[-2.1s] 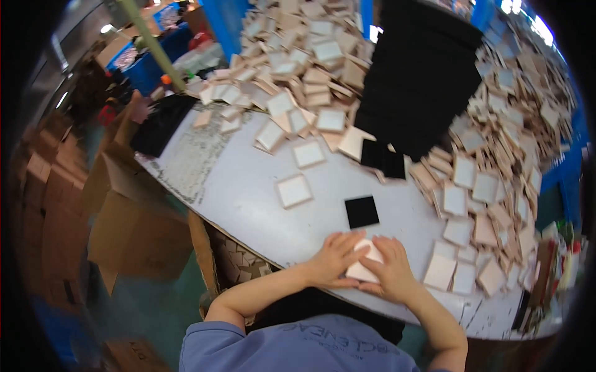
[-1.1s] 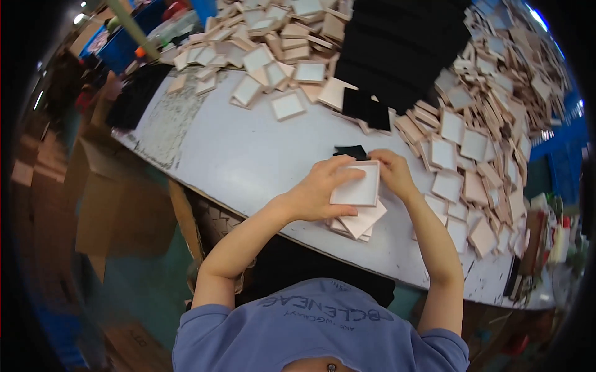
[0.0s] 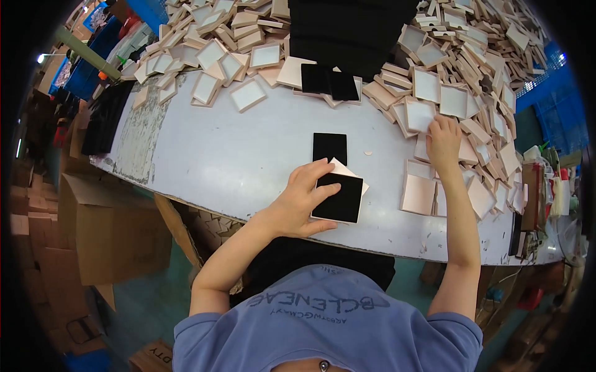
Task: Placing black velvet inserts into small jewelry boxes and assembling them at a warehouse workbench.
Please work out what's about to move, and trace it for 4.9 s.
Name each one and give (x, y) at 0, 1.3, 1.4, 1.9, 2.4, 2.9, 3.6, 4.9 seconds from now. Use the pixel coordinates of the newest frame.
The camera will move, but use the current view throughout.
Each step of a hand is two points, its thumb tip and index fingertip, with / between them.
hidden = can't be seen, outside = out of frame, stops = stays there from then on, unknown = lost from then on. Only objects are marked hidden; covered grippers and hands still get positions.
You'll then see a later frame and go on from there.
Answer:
pink box lid: (420, 115) (338, 191) (339, 194) (343, 196) (343, 194) (343, 193) (345, 188) hidden
left hand: (333, 224)/(337, 184) (339, 216)/(343, 162) (336, 214)/(342, 160) (337, 216)/(347, 166) (337, 215)/(348, 164) (336, 218)/(348, 167) (334, 199)/(321, 159) (192, 194)/(183, 186)
right hand: (432, 135)/(432, 125) (342, 212)/(351, 162) (342, 221)/(347, 166) (355, 221)/(347, 180) (357, 221)/(348, 185) (359, 221)/(349, 186) (358, 197)/(363, 169) (333, 165)/(331, 141)

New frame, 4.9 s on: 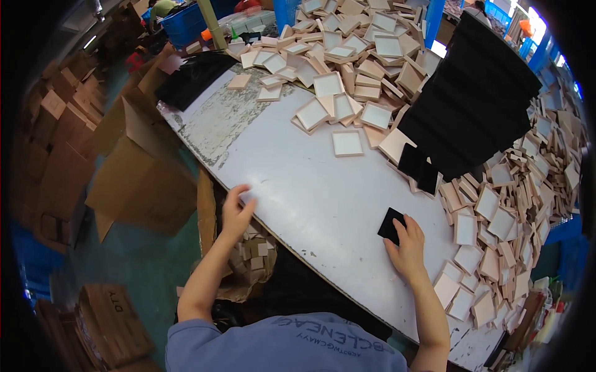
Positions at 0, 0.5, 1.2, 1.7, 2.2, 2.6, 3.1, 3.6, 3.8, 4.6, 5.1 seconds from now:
black velvet insert: (393, 226) (394, 231) (434, 256) (362, 253) (358, 248) (366, 260) (370, 260) hidden hidden hidden hidden
pink box base, white inside: (312, 114) (328, 123) (392, 266) (374, 259) (370, 253) (369, 263) (371, 264) hidden hidden hidden hidden
pink box lid: (465, 229) (465, 229) (465, 229) (465, 229) (465, 229) (462, 224) (419, 247) (376, 261) (371, 260) (373, 262) hidden
pink box base, white inside: (347, 143) (347, 143) (347, 143) (347, 143) (347, 143) (347, 143) (347, 143) (347, 143) (347, 143) (368, 178) (383, 257)
black velvet insert: (427, 178) (427, 178) (427, 178) (427, 178) (427, 178) (427, 178) (427, 178) (427, 178) (427, 178) (421, 178) (394, 251)
left hand: (255, 202)/(248, 189) (329, 141)/(315, 122) (361, 280)/(380, 245) (343, 270)/(349, 222) (341, 263)/(359, 227) (351, 275)/(378, 247) (359, 275)/(365, 244) (362, 276)/(380, 243) (358, 284)/(372, 241) (365, 200)/(359, 191) (366, 275)/(365, 261)
right hand: (389, 241)/(398, 221) (392, 250)/(396, 234) (441, 274)/(443, 267) (406, 256)/(406, 243) (409, 300)/(412, 291) (448, 241)/(451, 238) (404, 262)/(427, 234) (370, 284)/(372, 256) (367, 281)/(369, 253) (420, 194)/(422, 183) (385, 270)/(383, 263)

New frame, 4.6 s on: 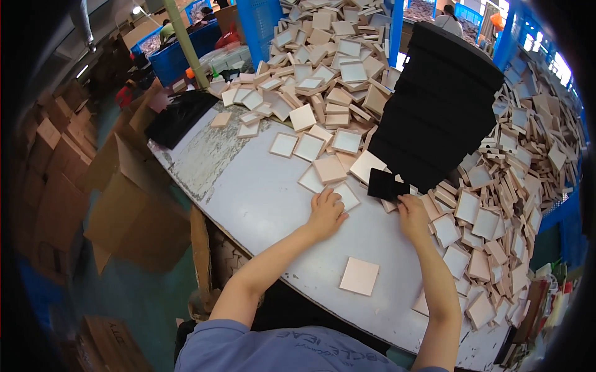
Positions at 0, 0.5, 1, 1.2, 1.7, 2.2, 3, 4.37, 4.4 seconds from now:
pink box base, white inside: (344, 197) (360, 269) (364, 277) (364, 275) hidden hidden hidden hidden hidden
black velvet insert: (398, 191) (374, 262) (365, 276) (364, 273) hidden hidden hidden hidden hidden
pink box lid: (446, 231) (446, 231) (446, 231) (444, 228) (365, 273) (359, 272) (363, 277) hidden hidden
pink box base, white inside: (312, 179) (312, 179) (312, 179) (312, 179) (312, 179) (312, 179) (316, 205) (364, 277) (363, 277)
black velvet insert: (380, 183) (380, 183) (380, 183) (380, 183) (380, 183) (380, 183) (385, 189) (365, 275) (364, 276)
pink box lid: hidden hidden hidden hidden (436, 220) (436, 220) hidden (427, 233) (417, 241)
pink box base, white inside: (330, 169) (330, 169) (330, 169) (330, 169) (330, 169) (330, 169) (326, 189) (340, 183) (340, 183)
left hand: (345, 218)/(339, 211) (352, 288)/(349, 275) (350, 295)/(363, 273) (353, 293)/(361, 275) (350, 294)/(353, 253) (347, 289)/(358, 256) (313, 224)/(310, 220) (352, 295)/(366, 263) (351, 296)/(365, 262)
right hand: (399, 206)/(399, 195) (369, 281)/(366, 275) (435, 232)/(443, 226) (442, 244)/(447, 239) (370, 264)/(374, 257) (365, 276)/(377, 249) (391, 197)/(391, 192) (421, 249)/(435, 228) (417, 257)/(430, 233)

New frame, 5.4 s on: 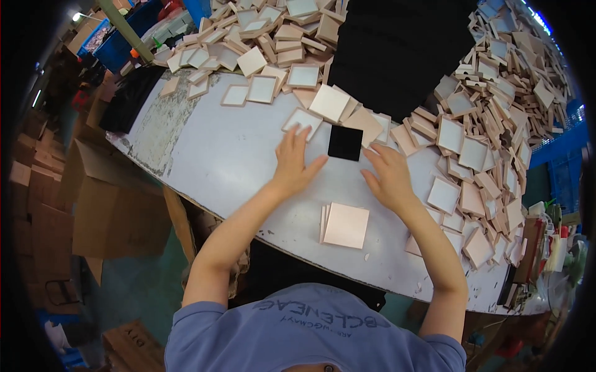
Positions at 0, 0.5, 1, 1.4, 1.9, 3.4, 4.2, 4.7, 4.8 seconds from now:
black velvet insert: (346, 143) (345, 146) (362, 212) (352, 227) (348, 227) hidden hidden hidden hidden
pink box base, white inside: (303, 124) (299, 149) (349, 225) (350, 229) (348, 229) hidden hidden hidden hidden
pink box lid: (405, 139) (405, 139) (405, 139) (405, 139) (416, 137) (334, 222) (271, 226) hidden hidden
left hand: (324, 162)/(307, 127) (302, 174)/(285, 149) (334, 244)/(337, 193) (330, 248)/(350, 213) (332, 249)/(343, 227) (319, 238)/(334, 209) (271, 246)/(254, 217) (218, 230)/(199, 223) (225, 219)/(202, 205)
right hand: (364, 175)/(367, 150) (352, 163)/(350, 154) (374, 235)/(373, 230) (369, 221)/(368, 212) (418, 162)/(421, 153) unknown

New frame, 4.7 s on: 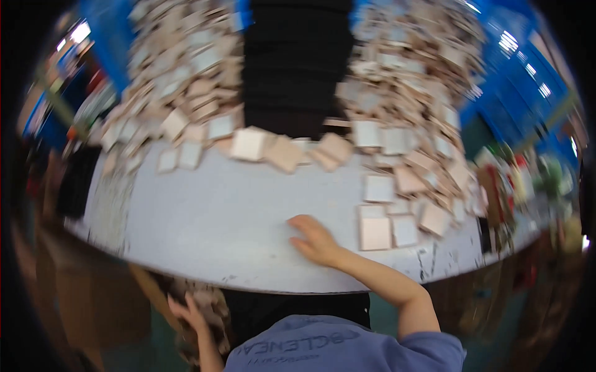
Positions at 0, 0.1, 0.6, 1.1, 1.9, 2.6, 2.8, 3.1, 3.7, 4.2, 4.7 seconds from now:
small stack of black velvet inserts: hidden hidden hidden hidden hidden (253, 53) (254, 49) (253, 52) (242, 56) (331, 192) (329, 178)
left hand: (186, 297)/(168, 296) (186, 284)/(161, 278) (158, 146)/(145, 137) (146, 122)/(148, 124) (236, 167)/(226, 157) (245, 245)/(232, 227) (244, 244)/(233, 227) (244, 245)/(234, 228) (244, 243)/(235, 227) (254, 242)/(246, 223) (272, 235)/(260, 213)
right hand: (290, 243)/(287, 224) (287, 237)/(283, 217) (263, 177)/(256, 153) (260, 178)/(254, 158) (261, 82)/(251, 41) (262, 59)/(266, 39) (263, 55)/(267, 41) (253, 67)/(250, 32) (254, 63)/(257, 36) (341, 207)/(342, 180) (336, 239)/(338, 221)

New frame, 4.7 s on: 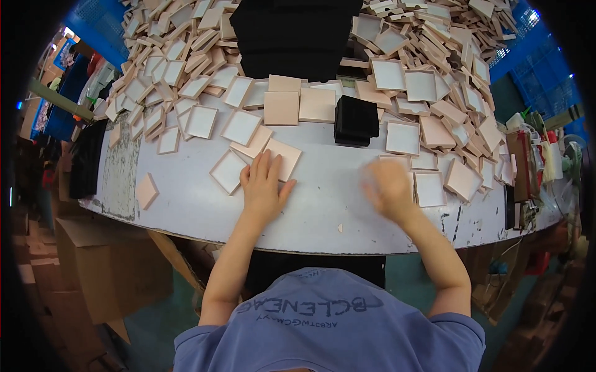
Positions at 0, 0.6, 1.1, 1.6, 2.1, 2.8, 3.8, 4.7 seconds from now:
pink box base, white inside: (282, 159) (283, 163) (335, 192) (352, 194) (318, 203) (289, 202) (293, 208) hidden
black velvet insert: (358, 114) (355, 114) (347, 151) (360, 191) (319, 202) (289, 201) hidden hidden
pink box lid: (397, 190) (397, 190) (397, 190) (397, 190) (393, 190) (350, 181) (295, 197) (302, 198)
left hand: (290, 182)/(277, 158) (289, 180)/(275, 157) (303, 218)/(291, 187) (351, 215)/(346, 162) (320, 224)/(317, 187) (296, 223)/(300, 200) (299, 221)/(269, 187) (243, 187)/(227, 171)
right hand: (360, 190)/(362, 170) (360, 131)/(360, 125) (373, 160)/(371, 156) (363, 211)/(361, 208) (396, 206)/(393, 173) (363, 183)/(336, 164) (304, 219)/(283, 183) (361, 138)/(360, 115)

